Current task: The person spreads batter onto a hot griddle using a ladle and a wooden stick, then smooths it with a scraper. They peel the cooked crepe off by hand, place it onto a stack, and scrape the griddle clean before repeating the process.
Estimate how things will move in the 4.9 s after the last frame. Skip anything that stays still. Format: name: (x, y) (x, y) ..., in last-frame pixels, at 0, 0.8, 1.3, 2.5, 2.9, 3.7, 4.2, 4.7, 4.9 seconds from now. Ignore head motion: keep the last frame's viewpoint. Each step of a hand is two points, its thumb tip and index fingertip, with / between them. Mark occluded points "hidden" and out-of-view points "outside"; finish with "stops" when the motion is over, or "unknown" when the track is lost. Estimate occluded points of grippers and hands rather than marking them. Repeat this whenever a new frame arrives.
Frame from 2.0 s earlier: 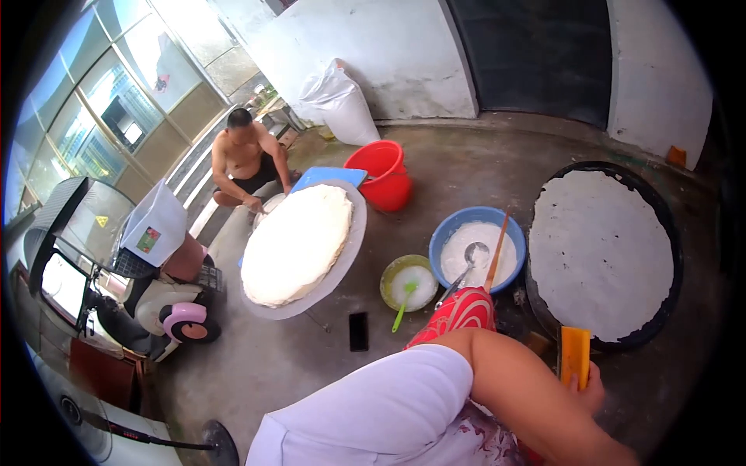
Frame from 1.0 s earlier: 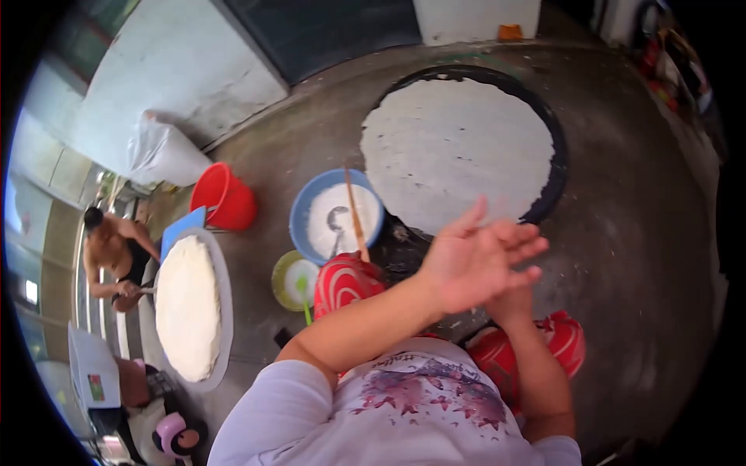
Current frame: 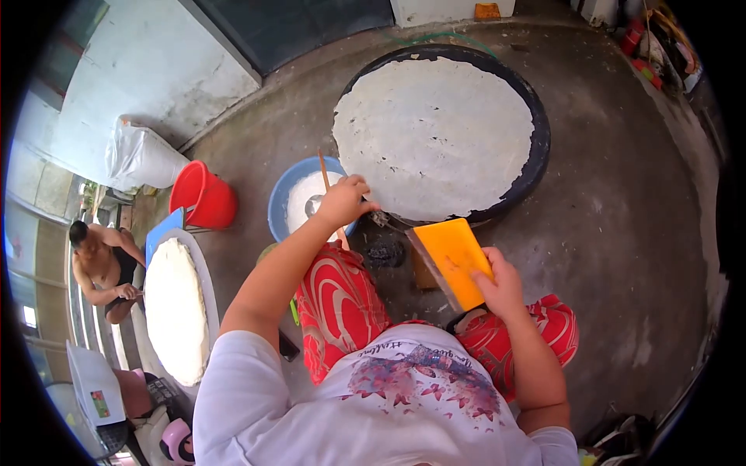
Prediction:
orange scraper: (452, 261) (475, 262) (394, 188) (359, 186) (391, 214) (404, 187) (430, 78) (428, 57) (430, 62)
large thin cooked crepe: (434, 137) (423, 132) (264, 126) (181, 312) stops
left hand: (374, 207)/(368, 191) (366, 172)/(370, 166) (146, 148)/(148, 141) (162, 381)/(157, 375) unknown
right hand: (478, 273)/(480, 255) (497, 227)/(539, 197) (331, 143)/(336, 133) (327, 155)/(326, 141) (391, 183)/(394, 174) (396, 183)/(401, 170) (436, 73)/(440, 47) (427, 49)/(431, 30) (432, 51)/(432, 32)

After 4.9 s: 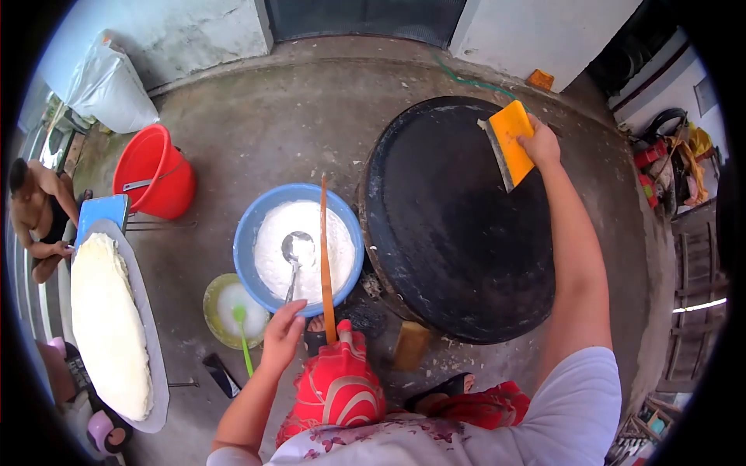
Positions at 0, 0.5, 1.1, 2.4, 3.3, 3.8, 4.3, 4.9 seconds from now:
orange scraper: (511, 143) (440, 293) (471, 370) (114, 312) stops
long wooden stick: (325, 257) (325, 257) (325, 257) (329, 254) (262, 314) (269, 315) (283, 293) (423, 232)
green plastic brush: (244, 339) (244, 339) (244, 339) (244, 339) (239, 328) (229, 327) (230, 338) (253, 368)
left hand: (302, 320)/(303, 306) (341, 267)/(361, 264) (249, 337)/(275, 318) (196, 364)/(193, 350) (251, 351)/(255, 351) (245, 345)/(250, 346) (268, 344)/(257, 336) (289, 288)/(301, 292)
right hand: (524, 136)/(534, 113) (460, 313)/(465, 272) (489, 385)/(507, 357) (326, 316)/(346, 306) (290, 317)/(283, 308) (301, 316)/(305, 313) (335, 329)/(331, 315) (449, 351)/(442, 344)

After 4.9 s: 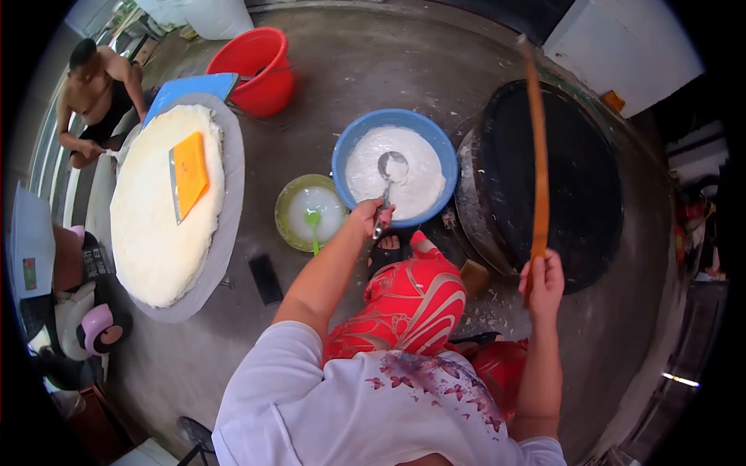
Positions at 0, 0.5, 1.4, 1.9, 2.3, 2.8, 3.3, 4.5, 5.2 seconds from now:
long wooden stick: (540, 157) (489, 215) (490, 227) (497, 219) (504, 222) (511, 227) (504, 234) (539, 188) (553, 167)
metal ladle: (386, 195) (367, 183) (360, 176) (386, 212) (374, 198) (379, 215) (380, 189) (508, 141) (548, 92)
left hand: (382, 197)/(393, 203) (356, 210)/(355, 203) (349, 206)/(350, 197) (376, 220)/(386, 223) (359, 220)/(373, 219) (374, 226)/(382, 227) (362, 219)/(377, 213) (510, 180)/(502, 158) (540, 99)/(559, 103)
right hand: (539, 258)/(534, 253) (513, 306)/(509, 303) (512, 314)/(510, 309) (515, 311)/(513, 305) (517, 313)/(516, 307) (523, 317)/(520, 311) (518, 320)/(522, 312) (548, 251)/(555, 229) (564, 221)/(570, 198)

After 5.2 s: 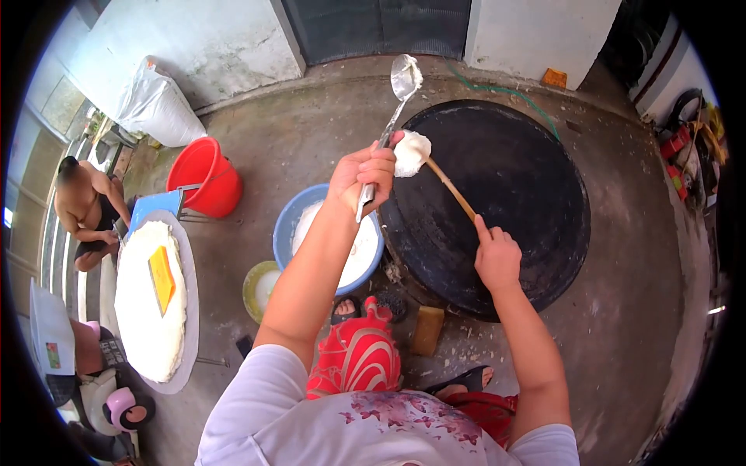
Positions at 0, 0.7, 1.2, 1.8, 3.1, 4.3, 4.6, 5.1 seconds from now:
long wooden stick: (455, 192) (457, 172) (443, 164) (443, 159) (517, 167) (560, 206) (575, 206) (573, 201)
metal ladle: (388, 128) (325, 251) (323, 269) (323, 273) (321, 273) (312, 264) (305, 253) (323, 258)
left hand: (377, 142)/(397, 135) (314, 267)/(328, 259) (314, 289)/(325, 281) (319, 289)/(327, 281) (314, 286)/(325, 281) (302, 280)/(314, 276) (294, 274)/(308, 265) (309, 280)/(327, 271)
right hand: (485, 244)/(481, 218) (486, 229)/(487, 205) (474, 218)/(471, 197) (467, 214)/(469, 192) (510, 215)/(523, 194) (553, 261)/(561, 246) (578, 239)/(582, 228) (574, 235)/(571, 229)

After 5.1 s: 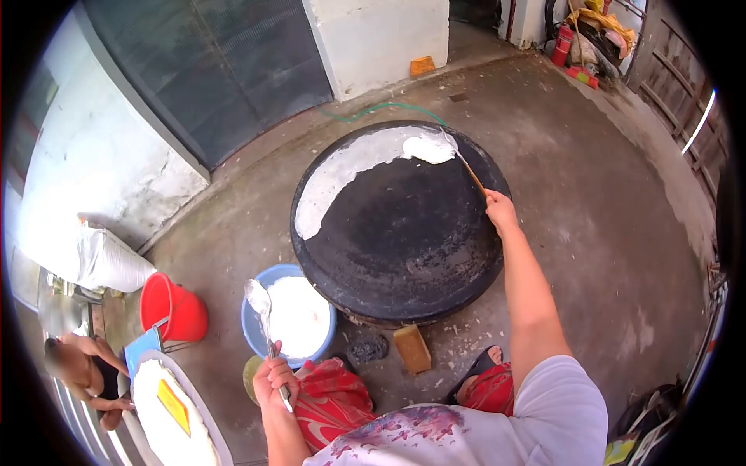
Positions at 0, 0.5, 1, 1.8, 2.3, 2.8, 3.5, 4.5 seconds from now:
long wooden stick: (469, 169) (433, 190) (430, 197) (425, 210) (369, 248) (394, 248) (339, 296) (332, 297)
metal ladle: (268, 336) (264, 340) (265, 340) (261, 345) (260, 349) (256, 352) (251, 358) (246, 364)
left hand: (267, 356)/(276, 343) (263, 357)/(272, 346) (265, 360)/(273, 349) (261, 363)/(269, 353) (259, 364)/(268, 354) (257, 367)/(264, 358) (251, 373)/(258, 363) (246, 377)/(253, 367)
right hand: (486, 197)/(483, 192) (455, 215)/(451, 207) (464, 224)/(461, 216) (448, 243)/(446, 234) (405, 265)/(399, 256) (431, 281)/(427, 271) (358, 337)/(359, 311) (339, 344)/(344, 313)

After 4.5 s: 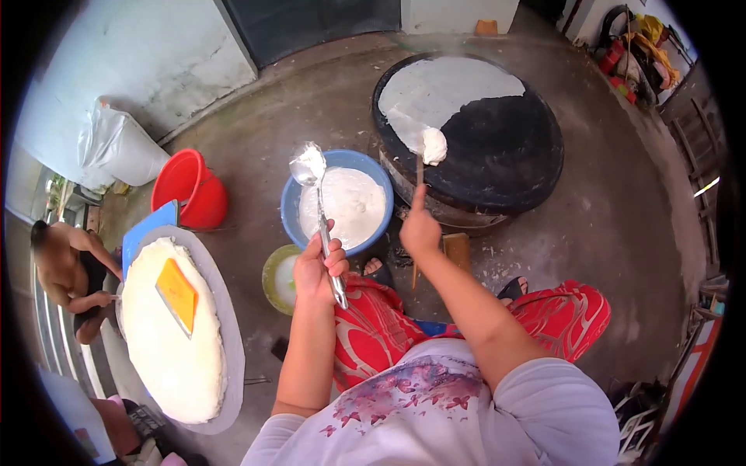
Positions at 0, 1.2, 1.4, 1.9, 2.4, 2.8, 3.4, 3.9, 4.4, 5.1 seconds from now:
long wooden stick: (420, 169) (499, 181) (477, 181) (515, 203) (544, 167) (545, 167) (548, 128) (538, 123) (548, 99) (525, 117)
metal ladle: (321, 218) (342, 210) (347, 207) (356, 202) (371, 190) (377, 184) (387, 179) (388, 174) (390, 173) (376, 186)
left hand: (317, 235)/(329, 222) (337, 225)/(351, 216) (340, 223)/(355, 214) (350, 217)/(364, 208) (365, 209)/(378, 200) (369, 203)/(383, 195) (380, 194)/(392, 187) (382, 191)/(393, 184) (385, 189)/(396, 182) (370, 204)/(382, 193)
right hand: (413, 221)/(428, 188) (495, 244)/(505, 212) (489, 251)/(491, 218) (523, 247)/(528, 223) (560, 218)/(560, 195) (572, 214)/(570, 195) (568, 165)/(563, 149) (576, 157)/(567, 142) (564, 130)/(559, 123) (553, 147)/(545, 141)

